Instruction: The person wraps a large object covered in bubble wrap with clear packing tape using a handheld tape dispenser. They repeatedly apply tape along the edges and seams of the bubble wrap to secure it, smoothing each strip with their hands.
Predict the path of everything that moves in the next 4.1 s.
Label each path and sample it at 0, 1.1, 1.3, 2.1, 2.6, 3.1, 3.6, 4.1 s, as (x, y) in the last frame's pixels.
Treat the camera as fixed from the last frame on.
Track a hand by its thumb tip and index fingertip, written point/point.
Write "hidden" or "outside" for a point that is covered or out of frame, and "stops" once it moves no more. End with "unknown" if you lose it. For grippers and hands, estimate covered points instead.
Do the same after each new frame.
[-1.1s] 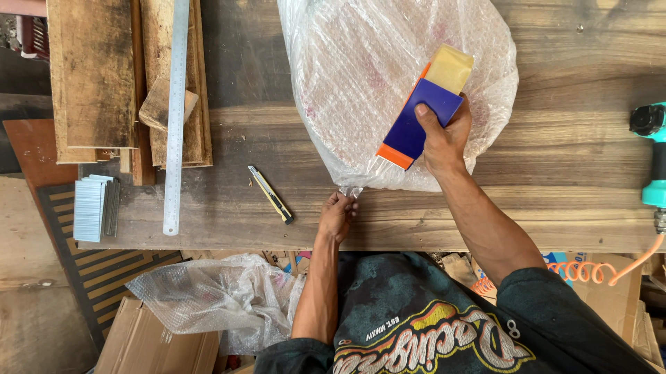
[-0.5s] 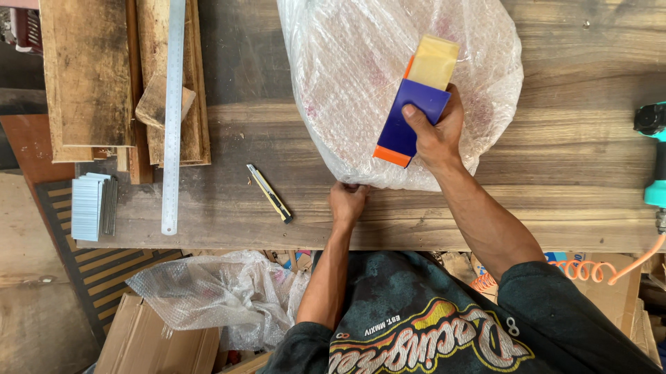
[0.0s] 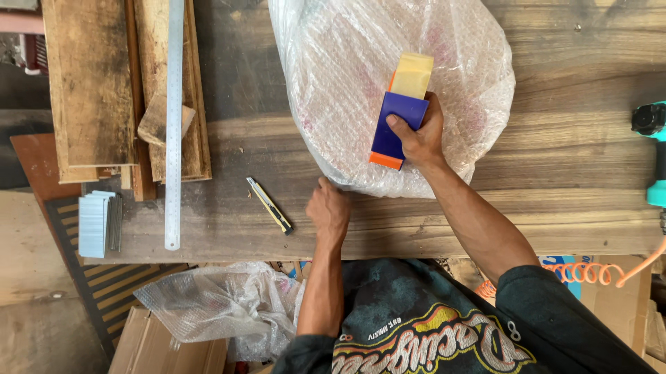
blue and orange tape dispenser with clear tape roll: (402, 111) (397, 68) (394, 67) (442, 72) (439, 129) (449, 146) (492, 157) (509, 151)
large round bubble-wrapped package: (390, 88) (390, 75) (390, 75) (390, 75) (391, 86) (400, 84) (414, 80) (414, 79)
left hand: (337, 193)/(331, 192) (377, 140)/(369, 131) (367, 147)/(366, 146) (403, 141)/(383, 110) (334, 153)/(321, 167) (350, 150)/(334, 157) (394, 148)/(334, 144) (394, 165)/(349, 159)
right hand: (388, 114)/(408, 104) (359, 113)/(399, 88) (353, 116)/(393, 96) (400, 120)/(442, 91) (414, 151)/(443, 130) (417, 156)/(446, 139) (504, 147)/(513, 139) (533, 139)/(536, 133)

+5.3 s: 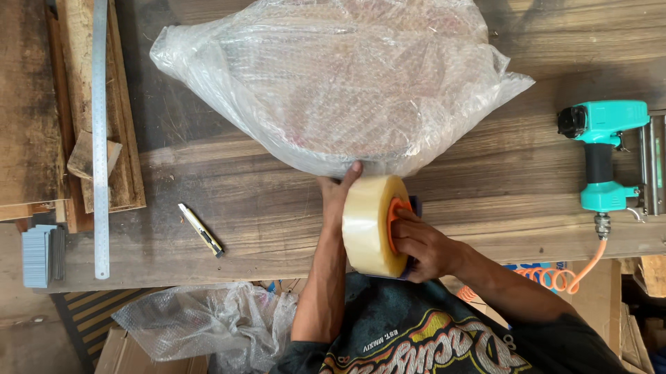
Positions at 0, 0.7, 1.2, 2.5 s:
blue and orange tape dispenser with clear tape roll: (379, 225) (429, 212) (414, 224) (413, 200)
large round bubble-wrapped package: (343, 81) (354, 75) (356, 76) (349, 75)
left hand: (364, 164)/(331, 160) (377, 144)/(378, 153) (362, 138)/(364, 152) (381, 173)/(401, 130)
right hand: (390, 271)/(392, 253) (427, 246)/(436, 216) (428, 227)/(445, 192) (403, 242)/(411, 209)

